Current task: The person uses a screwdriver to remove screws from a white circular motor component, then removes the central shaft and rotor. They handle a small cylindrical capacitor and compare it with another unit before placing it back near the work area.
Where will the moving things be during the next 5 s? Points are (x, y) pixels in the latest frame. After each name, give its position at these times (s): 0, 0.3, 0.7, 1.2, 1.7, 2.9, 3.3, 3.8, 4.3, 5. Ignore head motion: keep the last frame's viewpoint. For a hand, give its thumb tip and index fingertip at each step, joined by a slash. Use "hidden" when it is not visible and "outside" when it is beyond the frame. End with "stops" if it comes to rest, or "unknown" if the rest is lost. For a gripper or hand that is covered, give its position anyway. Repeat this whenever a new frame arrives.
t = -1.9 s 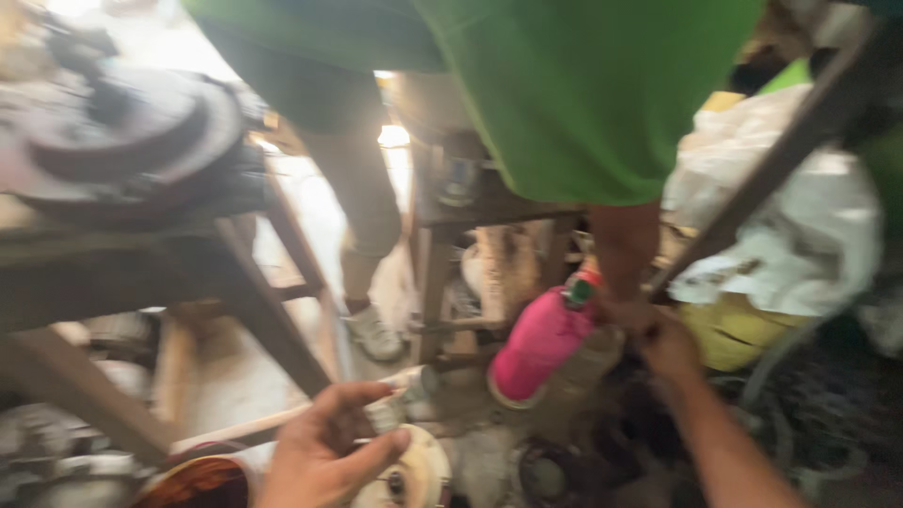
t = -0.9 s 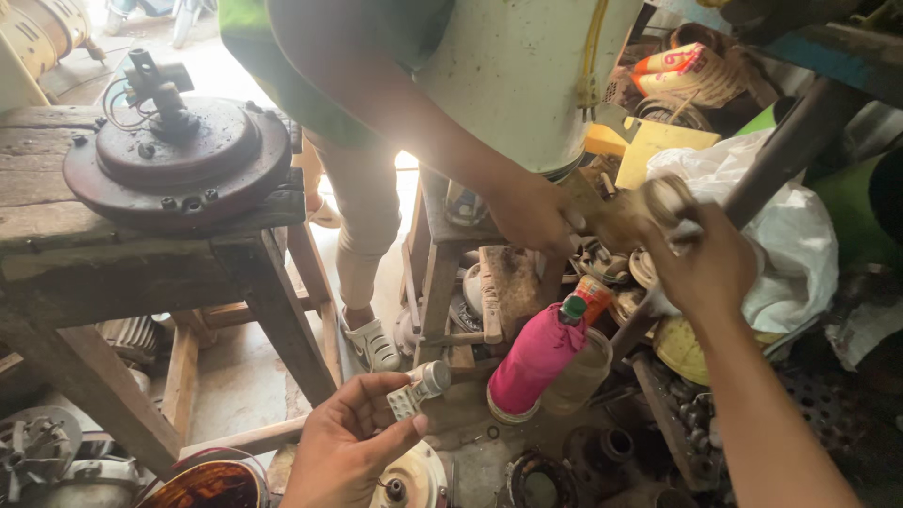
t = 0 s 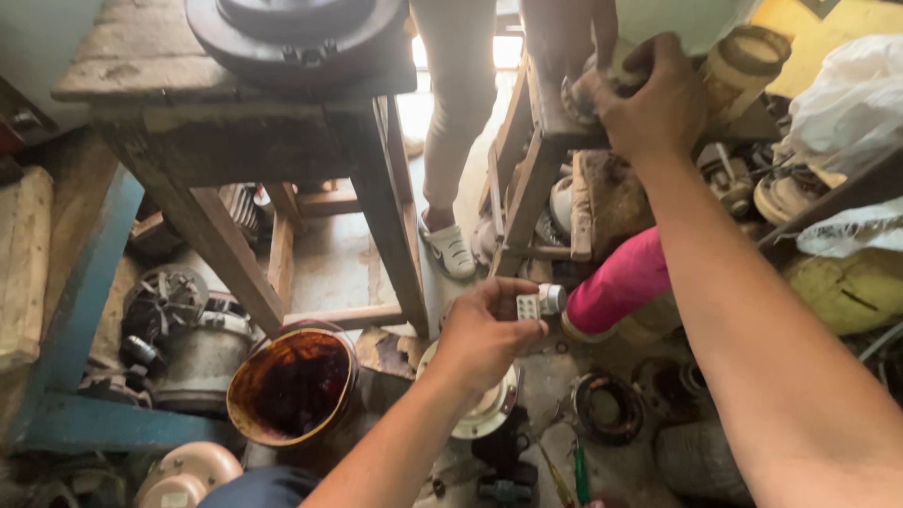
silver cylindrical capacitor with white terminal block: (543, 301) (539, 300) (541, 293) (538, 297) (536, 304) (518, 301) (520, 297) (524, 291) (519, 282) (520, 279)
small greasy tin can with label: (586, 96) (712, 185) (737, 273) hidden hidden (722, 262) (725, 286) (766, 258) (730, 258) (757, 246)
left hand: (542, 326)/(537, 294) (541, 324)/(537, 290) (545, 317)/(538, 282) (542, 323)/(535, 290) (538, 330)/(533, 298) (522, 340)/(521, 306) (528, 334)/(525, 299) (530, 330)/(526, 293) (526, 321)/(523, 282) (527, 318)/(524, 281)
right hand: (594, 81)/(639, 62) (735, 198)/(752, 167) (750, 272)/(779, 253) (675, 285)/(710, 268) (659, 276)/(690, 252) (717, 267)/(743, 272) (719, 291)/(742, 293) (770, 257)/(803, 250) (726, 261)/(762, 249) (769, 244)/(804, 240)

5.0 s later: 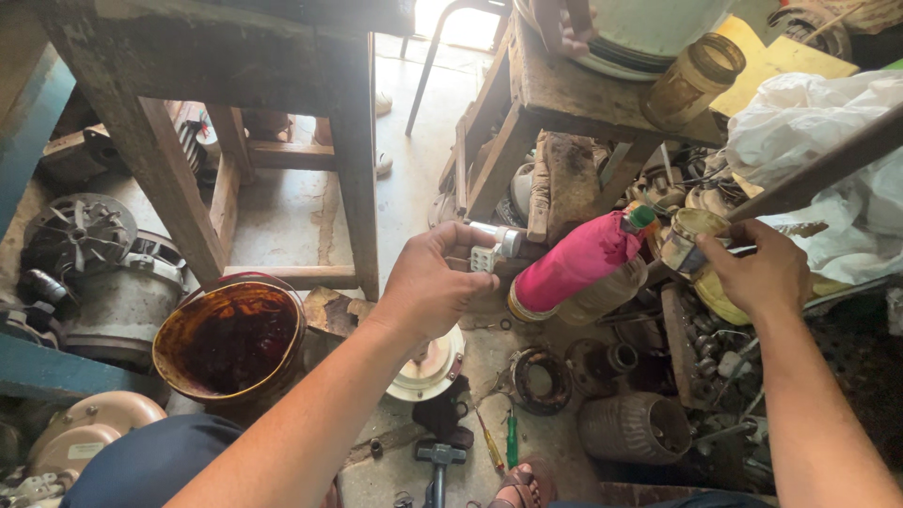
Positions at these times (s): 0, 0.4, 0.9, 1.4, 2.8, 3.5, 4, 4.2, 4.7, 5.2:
silver cylindrical capacitor with white terminal block: (492, 243) (489, 240) (488, 238) (486, 237) (483, 241) (501, 254) (495, 271) (501, 273) (488, 278) (490, 280)
small greasy tin can with label: (691, 240) (662, 234) (623, 246) (617, 245) outside hidden hidden hidden hidden hidden
left hand: (496, 280)/(496, 245) (492, 277)/(492, 243) (491, 275)/(488, 240) (490, 274)/(489, 238) (488, 279)/(486, 248) (490, 293)/(494, 257) (497, 291)/(492, 269) (505, 290)/(498, 269) (492, 301)/(484, 280) (483, 309)/(478, 279)
right hand: (699, 240)/(726, 240) (671, 234)/(693, 234) (635, 236)/(651, 245) (639, 229)/(635, 241) (752, 101)/(775, 87) (557, 262)/(561, 234) (536, 298)/(541, 281) (520, 360)/(524, 357) (514, 422)/(528, 419) (522, 339)/(526, 329)

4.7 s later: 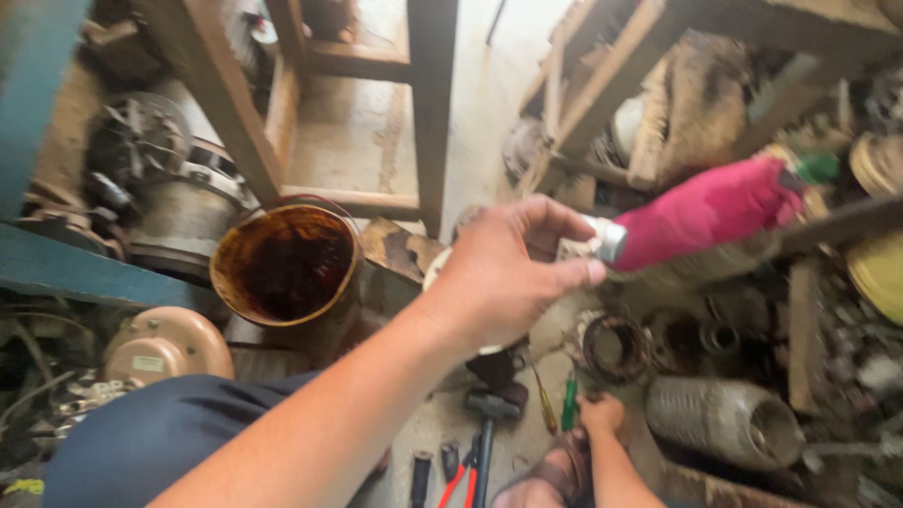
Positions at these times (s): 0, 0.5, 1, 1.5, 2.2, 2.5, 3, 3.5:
silver cylindrical capacitor with white terminal block: (597, 240) (597, 242) (630, 241) (627, 239) (634, 261) (636, 275) (508, 306) (486, 289)
left hand: (599, 273)/(589, 242) (582, 279)/(578, 238) (604, 291)/(603, 246) (604, 294)/(607, 255) (588, 297)/(619, 258) (572, 300)/(617, 274) (488, 302)/(486, 275) (468, 316)/(470, 292)
right hand: (571, 384)/(588, 383) (609, 309)/(615, 297) (621, 283)/(635, 278) (618, 281)/(635, 277) (608, 297)/(670, 273) (598, 303)/(649, 285) (498, 320)/(512, 299) (492, 303)/(495, 280)

